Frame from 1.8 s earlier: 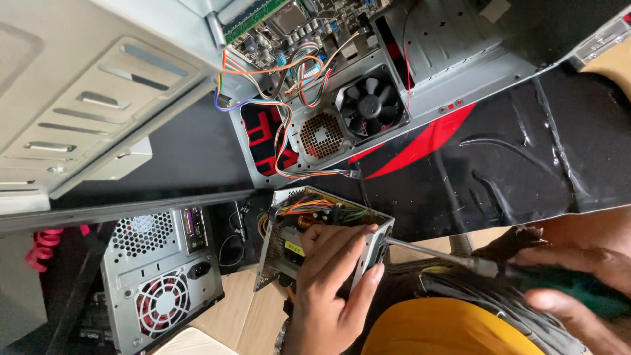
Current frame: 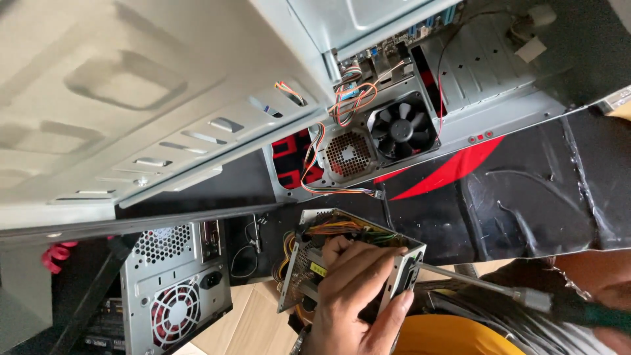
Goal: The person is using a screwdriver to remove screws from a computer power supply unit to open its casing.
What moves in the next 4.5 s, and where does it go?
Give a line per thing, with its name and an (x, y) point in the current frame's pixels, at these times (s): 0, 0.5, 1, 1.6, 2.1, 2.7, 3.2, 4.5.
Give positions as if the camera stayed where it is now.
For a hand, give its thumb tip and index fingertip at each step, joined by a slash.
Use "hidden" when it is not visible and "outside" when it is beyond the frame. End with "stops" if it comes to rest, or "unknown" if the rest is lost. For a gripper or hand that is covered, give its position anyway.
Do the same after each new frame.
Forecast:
green-handled screwdriver: hidden (538, 286) (526, 274) (523, 266) (519, 271) (520, 265) (533, 257) (444, 220)
open power supply unit: (347, 276) (348, 269) (349, 267) (357, 270) (360, 271) (363, 272) (361, 273) (348, 286)
left hand: (409, 289)/(409, 255) (412, 272)/(405, 242) (413, 264)/(407, 235) (424, 259)/(409, 233) (422, 252)/(411, 239) (419, 241)/(411, 238) (419, 243)/(410, 240) (422, 262)/(403, 245)

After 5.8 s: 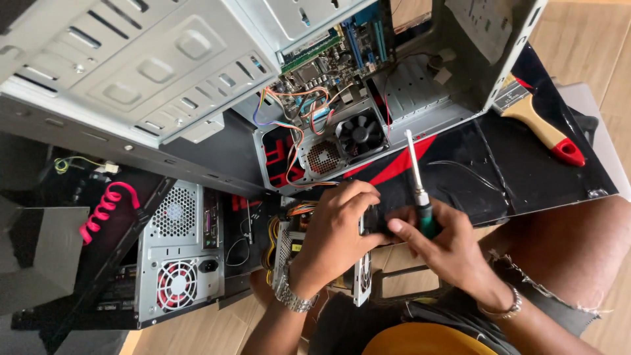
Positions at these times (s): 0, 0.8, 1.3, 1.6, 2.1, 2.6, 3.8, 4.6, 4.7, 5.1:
green-handled screwdriver: (422, 200) (423, 194) (409, 193) (408, 197) (412, 194) (400, 197) (399, 200) (384, 194) stops
open power supply unit: (323, 252) (308, 253) (310, 249) (302, 252) (297, 257) (294, 254) (305, 237) (294, 260) (298, 262) (306, 266)
left hand: (385, 238)/(378, 204) (365, 241)/(358, 197) (381, 251)/(353, 194) (333, 244)/(333, 211) (318, 237)/(324, 220) (315, 226)/(313, 213) (297, 230)/(305, 212) (360, 260)/(335, 212) (355, 258)/(340, 211) (375, 245)/(356, 218)
right hand: (392, 229)/(393, 222) (390, 225)/(413, 223) (384, 225)/(399, 223) (379, 225)/(401, 232) (383, 221)/(392, 221) (380, 223)/(383, 218) (383, 222)/(390, 221) (370, 217)/(376, 220) (368, 220)/(377, 228) (368, 222)/(385, 233)

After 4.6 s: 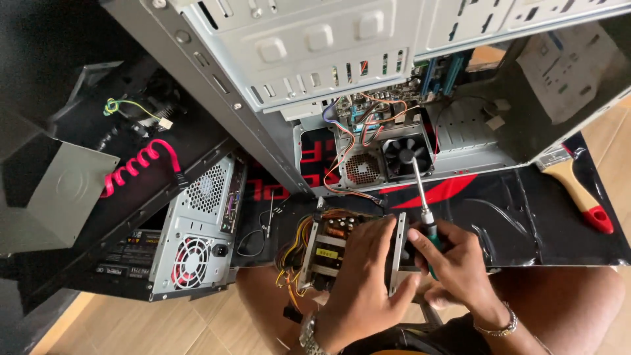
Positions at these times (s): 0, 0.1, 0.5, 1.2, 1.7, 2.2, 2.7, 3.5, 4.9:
green-handled screwdriver: (427, 215) (422, 217) (423, 216) outside (625, 117) outside (461, 282) (470, 290) (489, 307)
open power supply unit: (353, 258) (355, 261) (365, 266) (394, 294) (394, 294) (394, 294) (377, 278) (365, 286) (384, 270)
open computer tower case: (385, 74) (385, 74) (385, 74) (390, 60) (386, 60) (359, 107) stops
left hand: (415, 273)/(396, 220) (402, 271)/(399, 221) (426, 261)/(411, 231) (281, 142)/(254, 124) (276, 145)/(255, 124) (301, 170)/(233, 146) (418, 273)/(412, 234) (369, 275)/(364, 237) (423, 279)/(425, 248)
right hand: (410, 235)/(411, 239) (407, 236)/(411, 246) (406, 238)/(421, 253) (556, 117)/(591, 135) (555, 120)/(581, 136) (592, 146)/(607, 132) (424, 280)/(447, 295) (473, 316)/(473, 280) (499, 301)/(478, 317)

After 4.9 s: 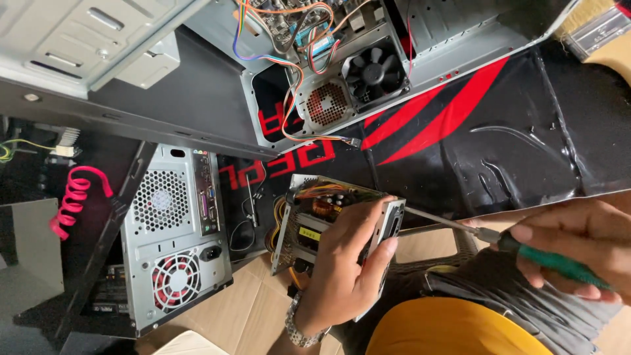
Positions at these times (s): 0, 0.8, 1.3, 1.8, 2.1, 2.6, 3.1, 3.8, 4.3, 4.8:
green-handled screwdriver: (505, 241) (498, 231) (502, 231) (500, 231) (497, 231) (500, 219) (496, 223) (493, 207) (488, 198) (500, 213)
open power supply unit: (333, 242) (346, 225) (346, 223) (344, 222) (342, 224) (342, 224) (340, 225) (336, 229) (331, 226) (328, 231)
left hand: (391, 239)/(391, 199) (400, 227)/(399, 192) (400, 229)/(397, 190) (404, 225)/(395, 188) (404, 226)/(391, 187) (395, 219)/(394, 191) (394, 217)/(390, 187) (390, 216)/(384, 181) (385, 210)/(379, 174) (368, 224)/(358, 188)
right hand: (517, 231)/(492, 253) (512, 231)/(509, 219) (511, 247)/(518, 218) (543, 230)/(516, 215) (541, 226)/(508, 219) (511, 233)/(514, 205) (525, 223)/(511, 211) (512, 221)/(515, 194) (529, 190)/(498, 191) (525, 235)/(522, 201)

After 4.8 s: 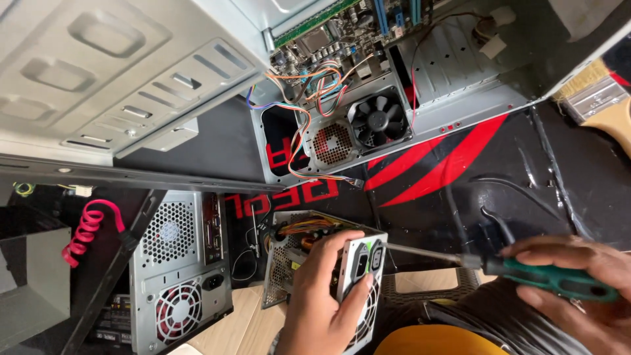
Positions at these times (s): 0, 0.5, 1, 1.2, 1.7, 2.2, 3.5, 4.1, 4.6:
green-handled screwdriver: (497, 265) (503, 270) (490, 242) (491, 235) (499, 246) (496, 245) (519, 256) (544, 258) (549, 253)
left hand: (366, 273)/(358, 236) (364, 271)/(357, 233) (386, 247)/(377, 216) (390, 246)/(380, 214) (393, 256)/(385, 222) (391, 259)/(385, 225) (402, 270)/(381, 234) (421, 245)/(418, 252) (454, 230)/(443, 235)
right hand: (520, 290)/(518, 256) (543, 286)/(538, 257) (534, 231)/(510, 238) (513, 249)/(513, 227) (515, 260)/(520, 235) (513, 261)/(516, 238) (549, 272)/(548, 252) (582, 275)/(580, 257) (582, 269)/(573, 250)

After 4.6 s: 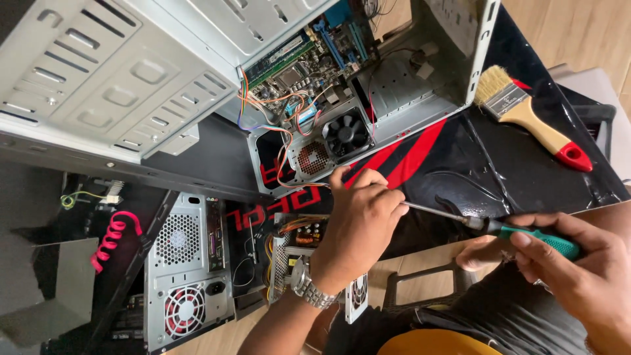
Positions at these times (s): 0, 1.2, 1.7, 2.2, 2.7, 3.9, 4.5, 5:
green-handled screwdriver: (492, 227) (545, 237) (456, 267) (444, 280) (439, 280) (436, 250) (442, 252) (441, 249)
left hand: (407, 210)/(397, 213) (381, 230)/(352, 198) (365, 252)/(354, 238) (345, 258)/(344, 236) (346, 260)/(338, 249) (355, 245)/(349, 230) stops
right hand: (517, 236)/(512, 223) (589, 246)/(567, 247) (474, 287)/(465, 266) (463, 297)/(456, 282) (451, 304)/(454, 281) (437, 270)/(443, 246) (461, 258)/(452, 247) (462, 266)/(458, 245)

